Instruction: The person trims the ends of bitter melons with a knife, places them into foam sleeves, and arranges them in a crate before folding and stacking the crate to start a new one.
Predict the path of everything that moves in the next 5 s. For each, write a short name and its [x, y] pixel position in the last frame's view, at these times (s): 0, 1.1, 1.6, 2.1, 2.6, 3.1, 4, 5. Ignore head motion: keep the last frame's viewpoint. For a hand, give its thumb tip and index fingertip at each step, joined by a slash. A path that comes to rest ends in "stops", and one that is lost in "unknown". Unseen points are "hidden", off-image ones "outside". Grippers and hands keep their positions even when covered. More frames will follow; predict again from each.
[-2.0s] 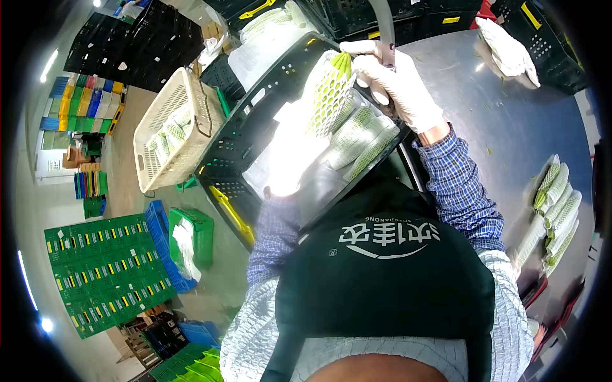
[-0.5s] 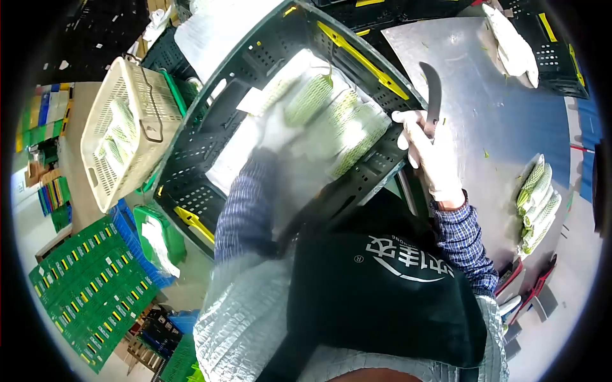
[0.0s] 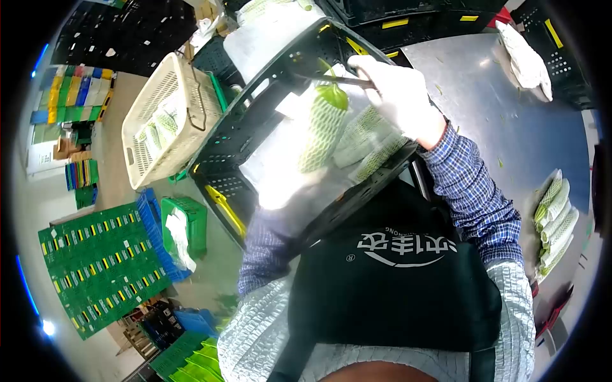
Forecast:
curved knife: [339, 80] [410, 90] [383, 95] [406, 80] [337, 247] [346, 220] [365, 154] hidden
bitter melon in foam sleeve: [322, 129] [331, 172] [400, 127] [433, 151] [373, 137] [374, 156] [350, 200] [543, 193]
left hand: [324, 168]/[311, 127] [332, 145]/[293, 107] [337, 138]/[316, 98] [392, 178]/[377, 132] [355, 171]/[338, 141] [360, 181]/[350, 149] [343, 156]/[343, 131] [457, 169]/[469, 130]
right hand: [368, 80]/[356, 63] [387, 141]/[378, 153] [376, 131]/[371, 96] [407, 90]/[401, 50] [361, 215]/[344, 212] [337, 217]/[318, 210] [361, 166]/[359, 151] [506, 194]/[520, 169]

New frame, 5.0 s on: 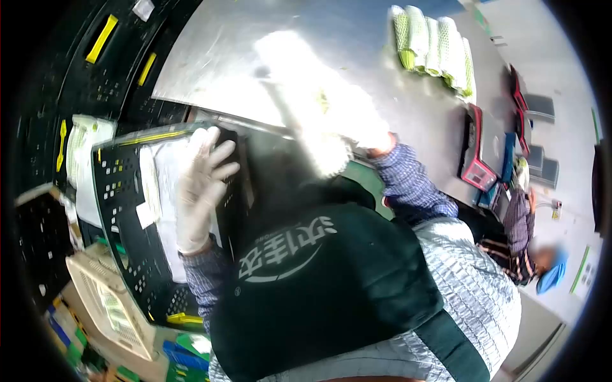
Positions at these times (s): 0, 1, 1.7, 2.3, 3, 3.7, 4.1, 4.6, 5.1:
curved knife: hidden [380, 115] [202, 160] [123, 177] [145, 255] [145, 291] [148, 304] [208, 338] [226, 346]
bitter melon in foam sleeve: [304, 100] [450, 124] [450, 124] [450, 124] [450, 124] [450, 124] [450, 124] [450, 124] hidden
bitter melon in foam sleeve: hidden [178, 176] [139, 237] [148, 321] [120, 354] [130, 359] [125, 360] [125, 345] [125, 353]
left hand: [222, 181]/[203, 132] [204, 179]/[192, 180] [183, 234]/[164, 216] [184, 273]/[155, 266] [126, 293]/[109, 280] [197, 265]/[167, 251] [182, 270]/[150, 258] unknown
right hand: [309, 120]/[310, 73] [374, 121]/[375, 107] [215, 146]/[194, 136] [138, 189]/[141, 182] [165, 280]/[137, 260] [124, 266]/[103, 276] [154, 299]/[142, 291] [192, 311]/[181, 318] [202, 314]/[186, 319]

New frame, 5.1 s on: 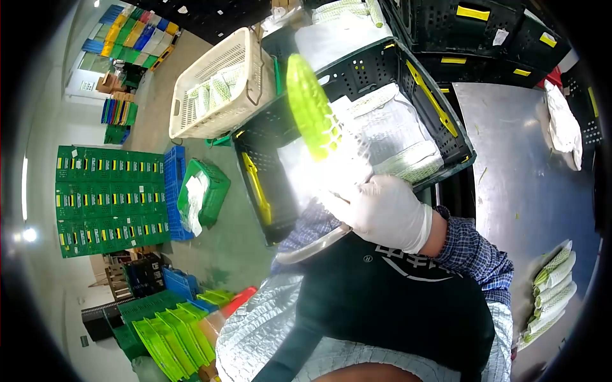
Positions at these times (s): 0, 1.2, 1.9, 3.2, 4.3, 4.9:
curved knife: [316, 245] [502, 150] hidden [407, 169] hidden [405, 134]
bitter melon in foam sleeve: [318, 122] [455, 140] [506, 307] [519, 321] stops
bitter melon in foam sleeve: hidden hidden hidden [373, 124] [373, 149] [387, 127]
left hand: [358, 149]/[349, 121] [427, 184]/[418, 130] [366, 126]/[364, 120] [371, 156]/[367, 119] [353, 111]/[354, 89] [391, 157]/[373, 113]
right hand: [349, 210]/[334, 193] [476, 154]/[475, 144] [496, 313]/[512, 316] [416, 144]/[422, 107] [463, 135]/[455, 115] [447, 131]/[443, 94]

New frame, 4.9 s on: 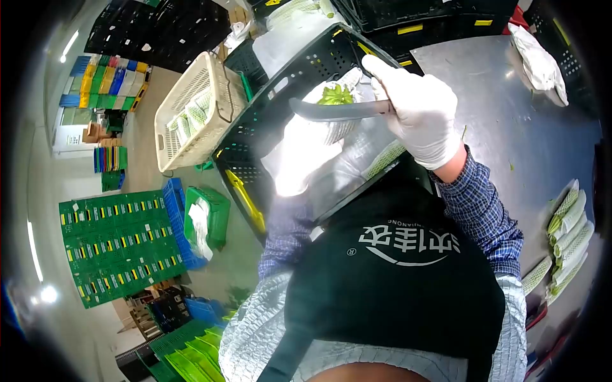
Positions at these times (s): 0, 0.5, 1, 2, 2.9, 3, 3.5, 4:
curved knife: [344, 111] [408, 48] [357, 84] [337, 206] [416, 155] [423, 149] hidden hidden
bitter melon in foam sleeve: [335, 110] [323, 117] [336, 64] [260, 145] [368, 101] [458, 99] [528, 237] [530, 264]
bitter melon in foam sleeve: [350, 79] [350, 79] [350, 79] [350, 79] [350, 79] [350, 79] [350, 79] [342, 90]
left hand: [347, 138]/[322, 101] [337, 127]/[319, 92] [366, 153]/[340, 101] [348, 150]/[355, 124] [389, 128]/[376, 107] [419, 142]/[404, 107] [369, 124]/[369, 111] [344, 112]/[334, 97]
right hand: [391, 95]/[368, 60] [395, 78]/[392, 72] [344, 113]/[351, 74] [346, 176]/[327, 153] [426, 135]/[443, 94] [405, 145]/[431, 95] [517, 238]/[533, 239] [523, 252]/[540, 241]

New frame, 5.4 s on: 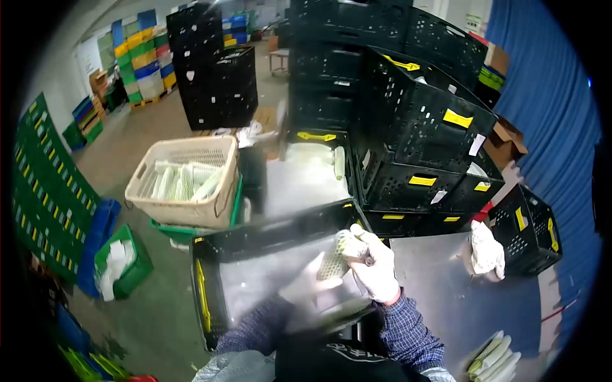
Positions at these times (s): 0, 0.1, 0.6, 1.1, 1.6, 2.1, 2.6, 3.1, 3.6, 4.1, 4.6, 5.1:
curved knife: hidden hidden [315, 303] [344, 283] [370, 261] [384, 255] [381, 265] [388, 255] [406, 267] [363, 313] [342, 342] [359, 318]
bitter melon in foam sleeve: [336, 256] [327, 263] [306, 252] [316, 262] [344, 284] [354, 282] [362, 279] [372, 300] [357, 256] [369, 270] [372, 275] [378, 280]
left hand: [341, 284]/[339, 252] [335, 289]/[339, 257] [322, 276]/[323, 249] [329, 279]/[336, 259] [341, 299]/[340, 270] [347, 288]/[344, 259] [337, 280]/[337, 255] [353, 274]/[375, 270] [358, 298]/[354, 270] [367, 306]/[365, 277] [356, 292]/[354, 269] [347, 287]/[346, 268]
right hand: [344, 258]/[353, 231] [335, 262]/[337, 237] [326, 301]/[315, 288] [358, 288]/[353, 274] [380, 259]/[382, 241] [376, 270]/[363, 273] [382, 281]/[381, 269] [379, 282]/[365, 263] [381, 274]/[386, 256] [377, 293]/[377, 282] [356, 319]/[359, 317] [358, 311]/[376, 294]

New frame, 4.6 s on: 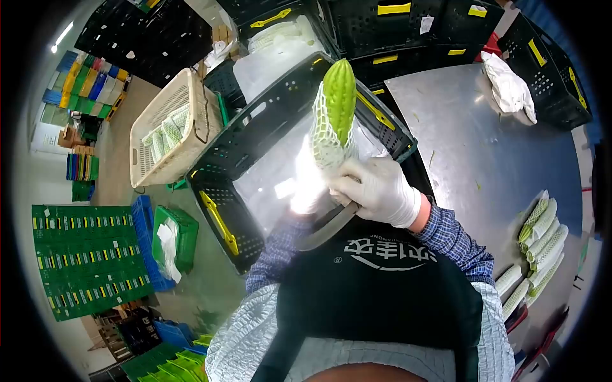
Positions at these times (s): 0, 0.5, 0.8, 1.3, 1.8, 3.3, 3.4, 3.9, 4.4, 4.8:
curved knife: [330, 227] [345, 188] [336, 173] [276, 244] [345, 154] hidden hidden [465, 169] [332, 228] [382, 131]
bitter melon in foam sleeve: [335, 124] [347, 129] [350, 123] [308, 121] [325, 110] [509, 257] stops
bitter melon in foam sleeve: [350, 185] [350, 185] [350, 185] [350, 185] hidden hidden [328, 155] [348, 111] [311, 138] [307, 147]
left hand: [337, 154]/[328, 126] [329, 150]/[316, 128] [344, 149]/[329, 129] [331, 161]/[329, 138] [338, 138]/[339, 117] [338, 161]/[344, 163] [319, 148]/[328, 153] [357, 157]/[358, 128] [322, 156]/[326, 136] [326, 165]/[324, 142]
right hand: [341, 191]/[340, 188] [343, 178]/[353, 150] [350, 156]/[350, 149] [306, 208]/[294, 201] [339, 161]/[350, 126] [496, 260]/[516, 250] [488, 260]/[509, 251] [454, 169]/[461, 144] [344, 174]/[336, 171] [361, 140]/[353, 125]

